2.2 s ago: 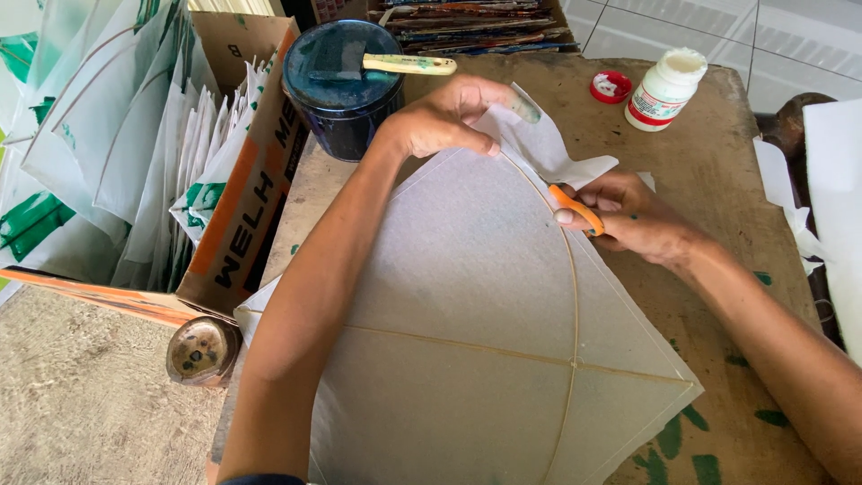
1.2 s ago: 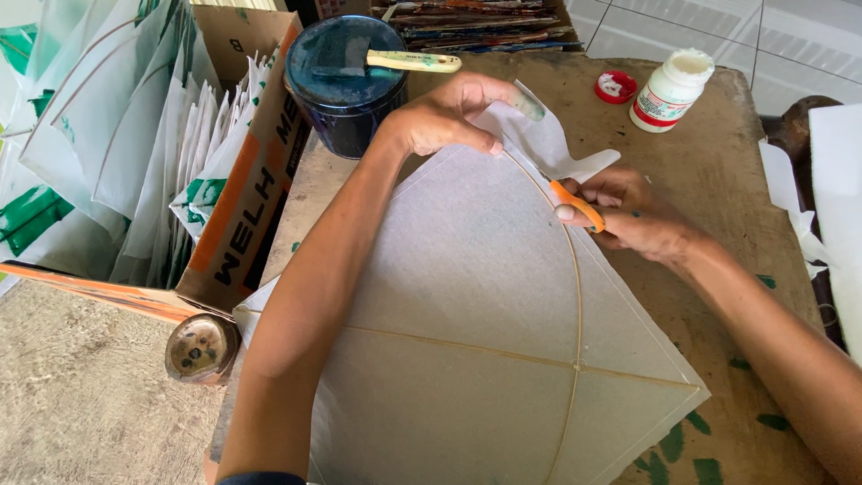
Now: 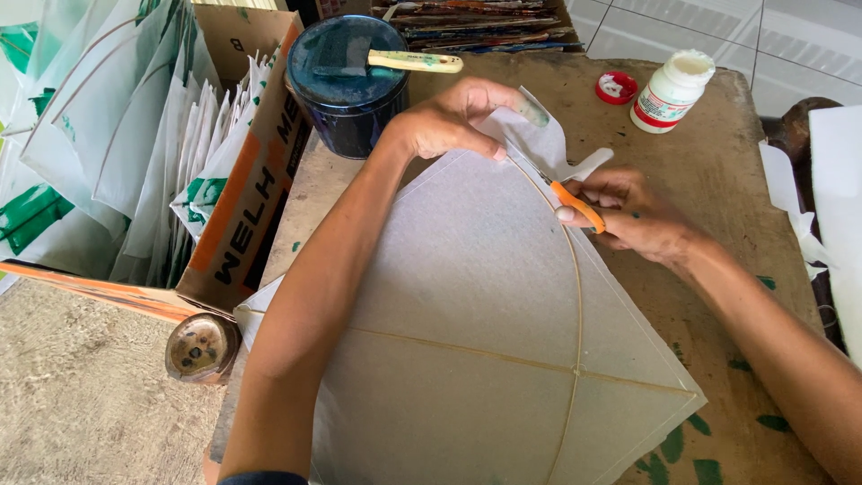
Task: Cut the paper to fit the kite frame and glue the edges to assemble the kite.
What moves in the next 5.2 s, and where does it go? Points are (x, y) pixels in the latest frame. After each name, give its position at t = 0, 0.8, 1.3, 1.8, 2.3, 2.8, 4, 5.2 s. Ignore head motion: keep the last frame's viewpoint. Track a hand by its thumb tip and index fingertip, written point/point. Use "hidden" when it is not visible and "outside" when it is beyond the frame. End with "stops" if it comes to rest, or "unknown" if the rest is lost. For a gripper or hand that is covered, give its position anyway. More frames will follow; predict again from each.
orange-handled scissors: (563, 193) (561, 191) (561, 192) (559, 192) (559, 193) (559, 193) (547, 181) (539, 174)
right hand: (559, 217)/(554, 206) (556, 215)/(550, 206) (556, 216)/(554, 212) (556, 218)/(550, 212) (555, 222)/(549, 214) (555, 221)/(547, 212) (542, 206)/(537, 197) (535, 200)/(528, 189)

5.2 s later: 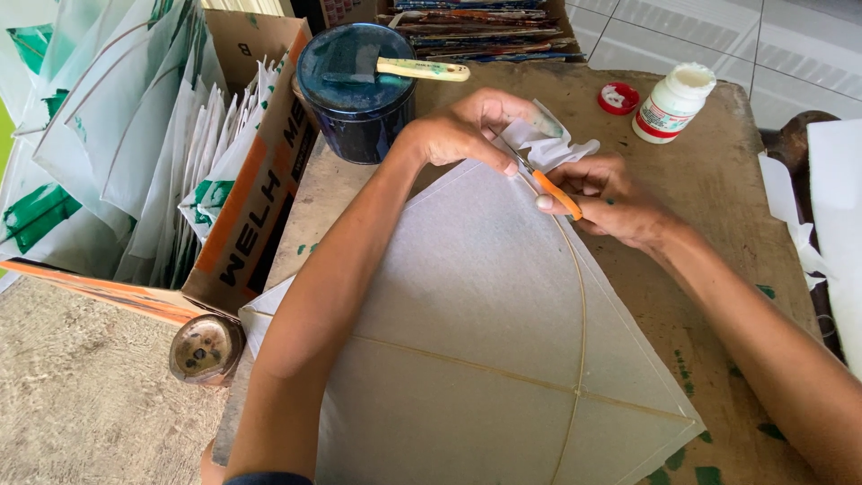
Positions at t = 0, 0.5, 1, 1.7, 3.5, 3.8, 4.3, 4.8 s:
orange-handled scissors: (544, 182) (545, 181) (542, 180) (651, 223) outside outside outside outside
white paper offcut strip: (551, 145) (550, 147) (549, 148) (583, 166) hidden outside (831, 265) (833, 278)
left hand: (518, 178)/(554, 142) (522, 188)/(559, 127) (521, 189)/(560, 129) (550, 162)/(523, 118) unknown
right hand: (540, 207)/(533, 197) (538, 201)/(541, 197) (536, 206)/(541, 200) (628, 240)/(636, 236) outside outside outside/(860, 294) outside/(861, 284)

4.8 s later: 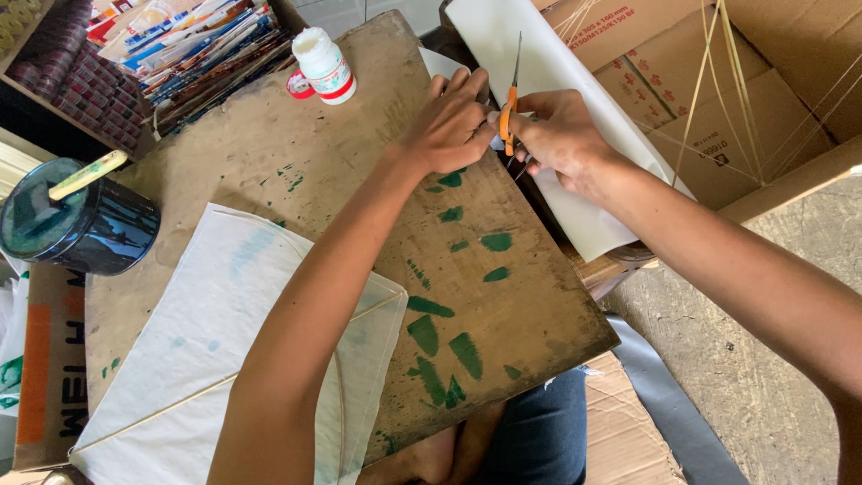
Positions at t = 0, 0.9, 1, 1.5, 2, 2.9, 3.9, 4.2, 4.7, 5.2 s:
white paper kite with bamboo frame: (242, 366) (242, 366) (242, 366) (242, 366) (242, 366) (258, 367) (324, 275) (326, 269) (332, 266) (322, 274)
orange-handled scissors: (510, 105) (409, 133) (403, 114) (394, 77) stops
white paper offcut strip: (493, 124) (479, 120) (477, 119) (469, 117) stops
left hand: (491, 126)/(472, 139) (389, 190)/(392, 190) (378, 138)/(382, 135) (387, 79)/(380, 100) (370, 100)/(378, 106) (312, 255)/(326, 238) (244, 152)/(243, 155) (234, 154)/(234, 154) (265, 159)/(248, 141) (335, 170)/(333, 156)
right hand: (492, 119)/(493, 121) (413, 163)/(420, 152) (403, 144)/(417, 136) (388, 96)/(409, 88) (383, 89)/(389, 81) (333, 205)/(323, 187) (357, 173)/(345, 130) (355, 176)/(343, 131) (358, 177)/(343, 124) (359, 175)/(348, 120)

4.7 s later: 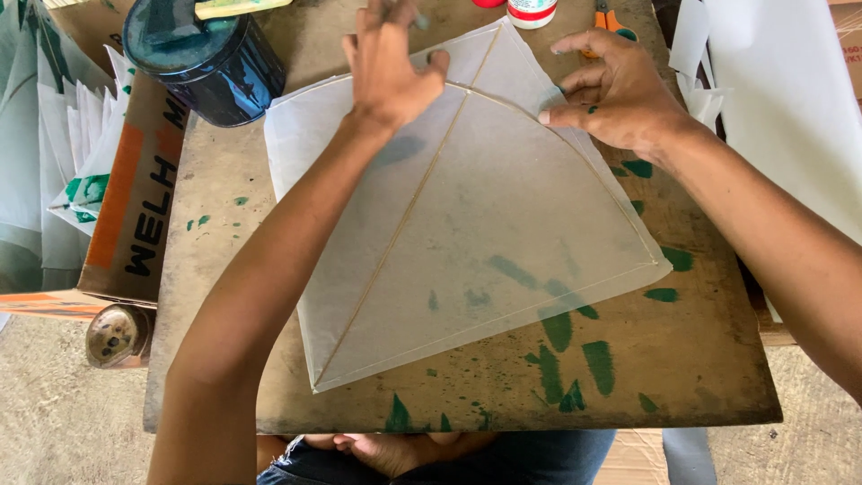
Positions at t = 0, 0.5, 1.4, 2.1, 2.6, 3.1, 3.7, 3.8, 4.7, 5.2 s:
white paper kite with bamboo frame: (447, 205) (446, 211) (439, 221) stops
left hand: (434, 60)/(424, 32) (514, 103)/(519, 86) (502, 118)/(508, 120) (521, 138)/(529, 141) (520, 141)/(532, 147) (533, 105)/(548, 87) (508, 92)/(540, 71) (511, 92)/(541, 71) (518, 90)/(545, 86) (523, 86)/(548, 86)
right hand: (540, 122)/(549, 53) (541, 120)/(554, 51) (553, 105)/(561, 55) (576, 88)/(561, 40) (580, 87)/(556, 40) (594, 77)/(565, 35) (586, 82)/(579, 38) (587, 82)/(579, 37) (578, 87)/(580, 37) (579, 95)/(578, 46)

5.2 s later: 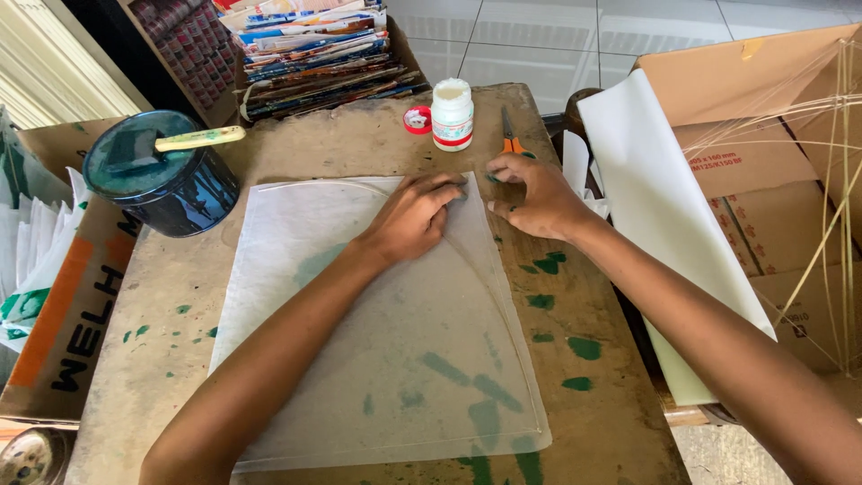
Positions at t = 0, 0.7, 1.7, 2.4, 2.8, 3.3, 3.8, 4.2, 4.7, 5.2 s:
white glue jar with red label: (453, 116) (453, 116) (444, 109) (414, 173) (415, 169) (414, 171) (415, 167) (416, 167) (415, 168) (418, 180)
left hand: (439, 202)/(460, 202) (434, 192)/(455, 185) (461, 122)/(438, 92) (432, 196)/(406, 156) (434, 191)/(409, 152) (431, 190)/(406, 151) (432, 190)/(405, 150) (430, 192)/(403, 150) (427, 194)/(402, 155) (419, 201)/(401, 156)
right hand: (490, 206)/(485, 167) (489, 188)/(485, 148) (472, 167)/(470, 127) (454, 208)/(442, 166) (455, 206)/(441, 163) (456, 205)/(443, 161) (456, 205)/(443, 160) (455, 205)/(443, 161) (419, 173)/(415, 126) (404, 196)/(410, 170)

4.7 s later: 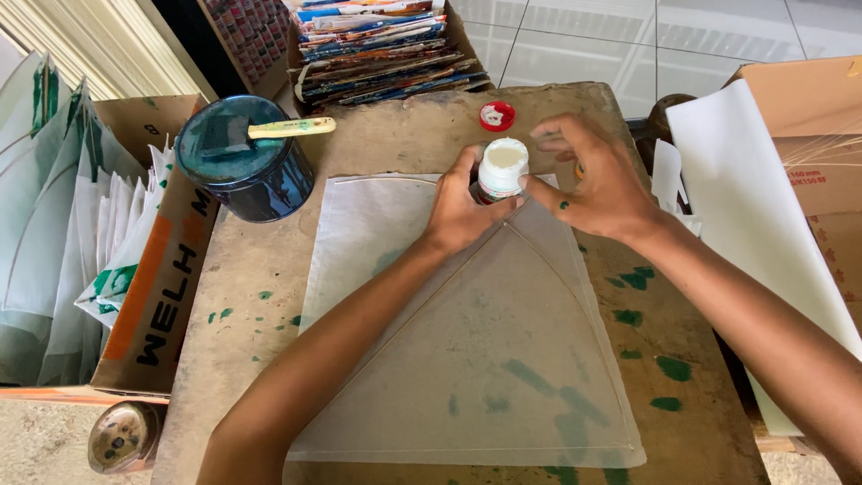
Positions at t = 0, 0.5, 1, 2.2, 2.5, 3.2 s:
right hand: (528, 183)/(531, 134) (503, 203)/(515, 178) (506, 212)/(509, 190) (491, 215)/(508, 193) (488, 215)/(509, 198) (537, 199)/(528, 155)

